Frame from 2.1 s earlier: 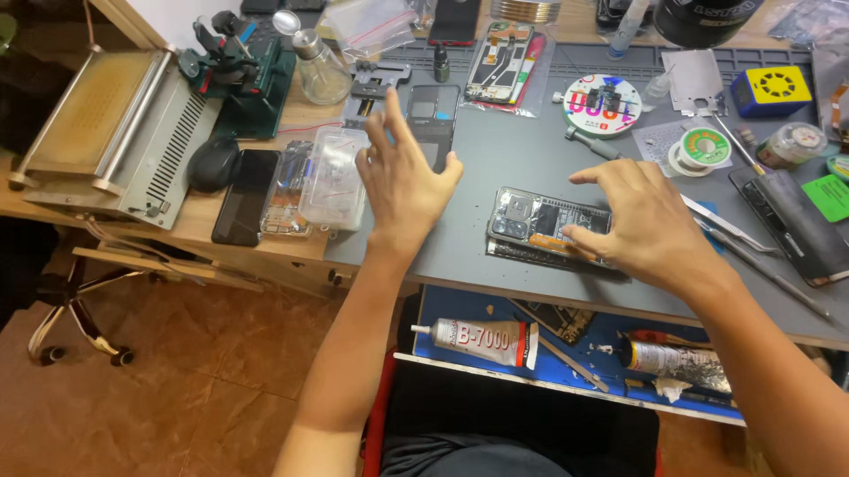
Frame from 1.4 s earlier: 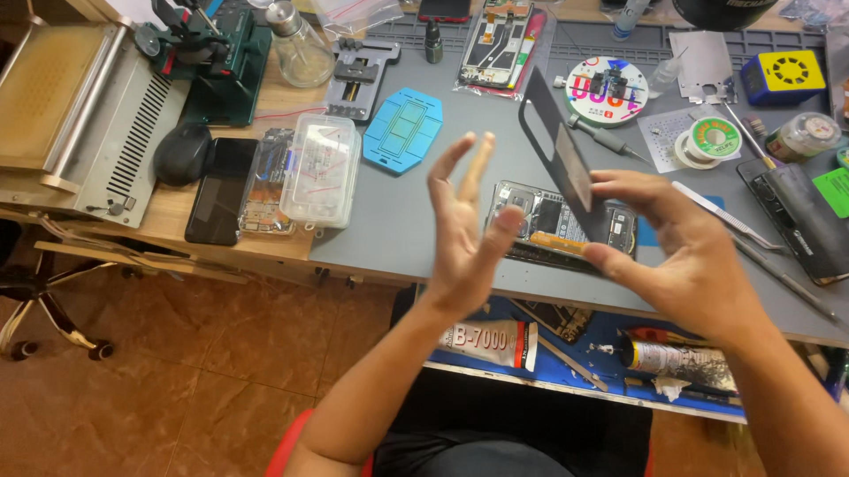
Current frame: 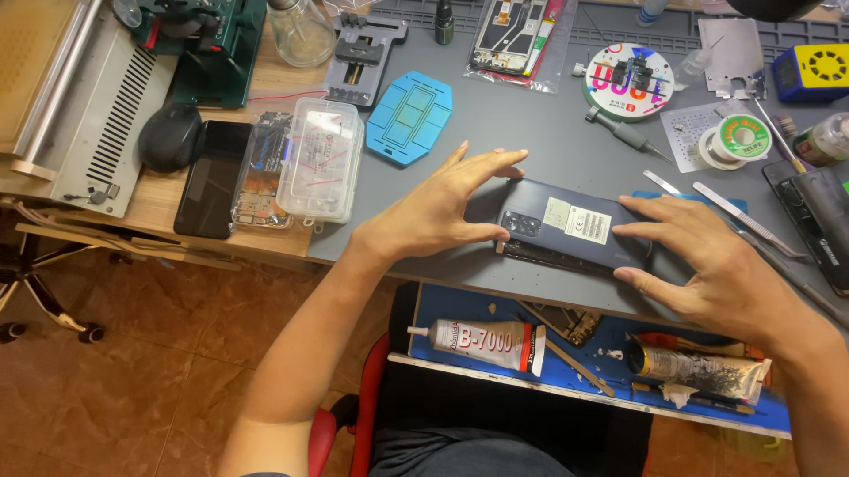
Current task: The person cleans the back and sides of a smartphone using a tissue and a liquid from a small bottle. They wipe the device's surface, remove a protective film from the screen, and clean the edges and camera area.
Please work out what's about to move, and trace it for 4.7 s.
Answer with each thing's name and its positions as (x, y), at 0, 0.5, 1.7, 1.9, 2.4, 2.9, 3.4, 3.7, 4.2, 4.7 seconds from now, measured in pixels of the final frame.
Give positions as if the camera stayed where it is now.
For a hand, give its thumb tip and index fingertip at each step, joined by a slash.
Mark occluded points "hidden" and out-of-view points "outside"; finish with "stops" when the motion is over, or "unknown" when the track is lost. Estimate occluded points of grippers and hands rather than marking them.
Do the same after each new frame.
dark blue phone back cover: (570, 224) (570, 224) (587, 228) (595, 230) (586, 227) (580, 224) (583, 225) (582, 228) (584, 226) (590, 224)
crumpled white tissue: (678, 395) (678, 395) (678, 395) (678, 395) (678, 395) (677, 380) (714, 369) (743, 353) (766, 288) (760, 275)
worn, stained metallic glue tube: (699, 370) (699, 370) (699, 370) (699, 370) (714, 377) (710, 345) stops
left hand: (507, 241)/(526, 151) (518, 241)/(535, 186) (559, 244)/(579, 205) (598, 258)/(610, 219) (603, 257)/(623, 208) (597, 254)/(608, 207) (597, 254)/(617, 214) (602, 259)/(618, 216) (598, 258)/(614, 217) (598, 262)/(622, 216)
right hand: (625, 281)/(617, 232) (627, 280)/(617, 233) (631, 265)/(633, 228) (627, 263)/(632, 225) (714, 402)/(730, 368) (689, 394)/(688, 382) (722, 379)/(739, 369) (772, 341)/(753, 346) (778, 281)/(757, 258) (789, 261)/(740, 282)

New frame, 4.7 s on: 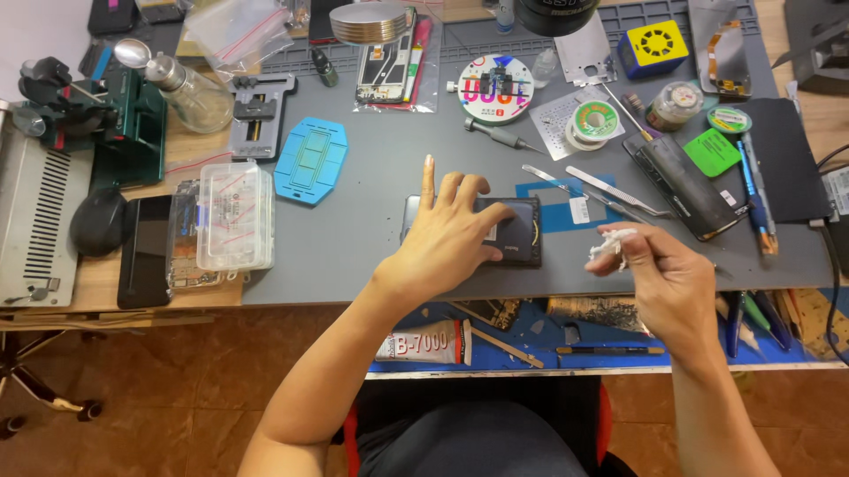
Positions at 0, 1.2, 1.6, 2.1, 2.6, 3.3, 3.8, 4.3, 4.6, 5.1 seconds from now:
crumpled white tissue: (612, 246) (614, 212) (601, 217) (632, 209) (643, 243) (644, 247) (616, 233) (456, 232) (434, 239) (430, 243)
small clear dropper bottle: (544, 68) (544, 68) (566, 101) (603, 155) hidden hidden (377, 170) (365, 190) stops
left hand: (499, 256)/(506, 214) (511, 227)/(504, 211) (550, 85)/(525, 50) (592, 167)/(614, 137) (612, 204)/(659, 208) (609, 214)/(657, 220) (381, 183)/(372, 157) (356, 208)/(346, 189) (416, 264)/(416, 250) (408, 261)/(408, 246)
right hand: (628, 231)/(601, 255) (618, 207)/(600, 198) (600, 219)/(592, 206) (632, 217)/(630, 200) (641, 253)/(645, 227) (641, 257)/(646, 232) (614, 238)/(617, 212) (478, 246)/(452, 227) (439, 241)/(435, 231) (438, 245)/(438, 241)

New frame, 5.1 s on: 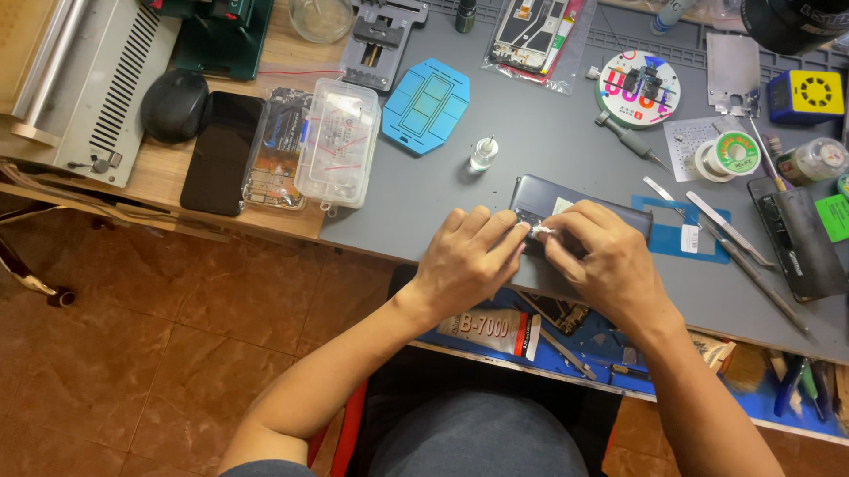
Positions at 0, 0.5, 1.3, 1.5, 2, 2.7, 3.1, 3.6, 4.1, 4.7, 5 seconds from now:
dark blue phone back cover: (578, 215) (579, 216) (581, 229) (585, 228) (573, 226) (569, 227) (569, 227) (568, 224) (571, 225) (572, 236) (575, 237)
crumpled white tissue: (539, 231) (549, 243) (664, 257) (715, 275) (640, 260) (644, 226) (647, 213) (661, 201) (603, 196) (511, 196) (505, 212)
left hand: (521, 243)/(524, 228) (521, 241)/(523, 230) (564, 215)/(566, 212) (584, 213)/(584, 212) (600, 251)/(597, 234) (595, 249)/(598, 231) (598, 250)/(599, 232) (583, 256)/(601, 231) (578, 263)/(607, 223) (585, 265)/(606, 235) (625, 282)/(603, 226)
right hand: (543, 234)/(544, 230) (553, 246)/(553, 246) (666, 264)/(657, 258) (717, 280)/(714, 274) (642, 262)/(642, 255) (643, 232)/(651, 231) (646, 216)/(653, 220) (658, 204)/(659, 196) (610, 200)/(602, 201) (517, 190)/(523, 192) (510, 211)/(511, 215)

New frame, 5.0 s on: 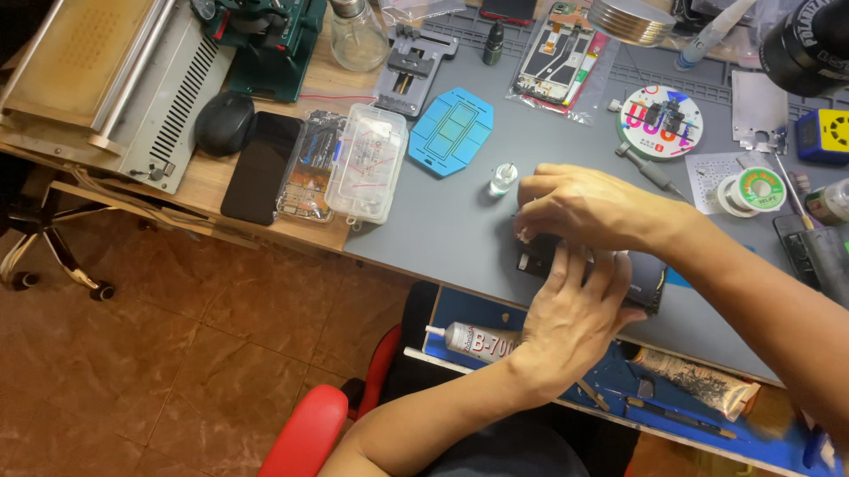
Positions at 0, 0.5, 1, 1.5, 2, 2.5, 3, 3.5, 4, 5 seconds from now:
crumpled white tissue: (523, 235) (520, 241) (523, 228) (543, 194) (644, 236) (655, 293) (665, 262) (659, 294) (665, 275) (668, 254)
left hand: (642, 310)/(620, 253) (642, 314)/(616, 258) (643, 314)/(615, 255) (644, 316)/(623, 261) (641, 307)/(623, 255) (601, 273)/(618, 262) (622, 278)/(621, 258) (624, 278)/(623, 260) (624, 279)/(625, 259) (634, 287)/(642, 257)
right hand: (528, 234)/(529, 238) (526, 241)/(526, 241) (531, 230)/(530, 230) (547, 196)/(556, 194) (647, 240)/(649, 240) (662, 299)/(658, 292) (666, 265)/(673, 264) (661, 296)/(662, 298) (665, 277)/(675, 274) (666, 254)/(677, 265)

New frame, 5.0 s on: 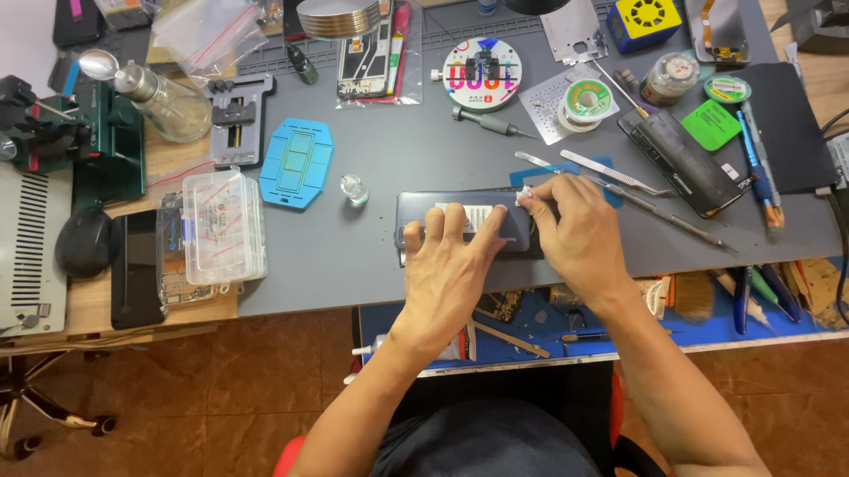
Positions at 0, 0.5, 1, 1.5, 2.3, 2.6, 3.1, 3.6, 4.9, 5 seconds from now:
crumpled white tissue: (524, 196) (562, 188) (544, 214) (557, 205) hidden hidden (612, 196) (612, 196) (480, 278) (478, 279)
left hand: (502, 241)/(499, 210) (503, 242)/(498, 209) (502, 240)/(497, 209) (502, 241)/(497, 210) (501, 241)/(496, 208) (501, 241)/(498, 209) (495, 239)/(498, 212) (498, 238)/(488, 221) (369, 197)/(343, 177) (371, 203)/(346, 188)
right hand: (521, 197)/(536, 203) (554, 192)/(563, 184) (544, 216)/(548, 219) (562, 197)/(567, 206) (533, 185)/(538, 190) (558, 186)/(574, 188) (622, 183)/(636, 183) (631, 197)/(645, 194) (501, 278)/(484, 266) (487, 292)/(472, 260)

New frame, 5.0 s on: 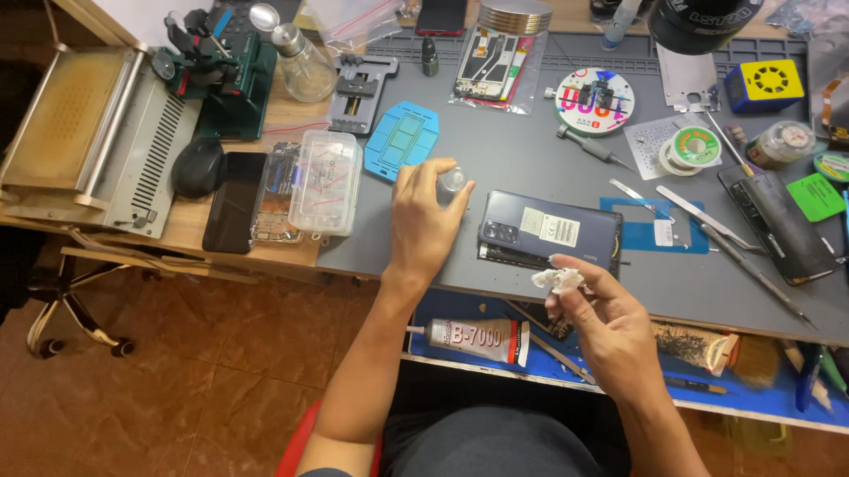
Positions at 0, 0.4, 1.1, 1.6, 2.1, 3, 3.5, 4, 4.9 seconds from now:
crumpled white tissue: (557, 281) (553, 284) (553, 286) (552, 287) (617, 282) (601, 263) (547, 251) (538, 250) (586, 262)
small clear dropper bottle: (451, 184) (505, 259) (522, 274) (482, 227) (449, 188) stops
left hand: (470, 187)/(453, 168) (514, 269)/(527, 228) (512, 281)/(548, 266) (514, 275)/(546, 263) (462, 196)/(456, 168) (557, 228)/(563, 210) (550, 237)/(558, 201) (550, 240)/(542, 181) (558, 242)/(549, 173)
right hand: (566, 293)/(553, 263) (574, 278)/(543, 249) (564, 289)/(555, 265) (560, 289)/(552, 267) (624, 285)/(625, 275) (610, 281)/(604, 260) (556, 258)/(553, 259) (549, 262)/(545, 262) (591, 274)/(589, 266)

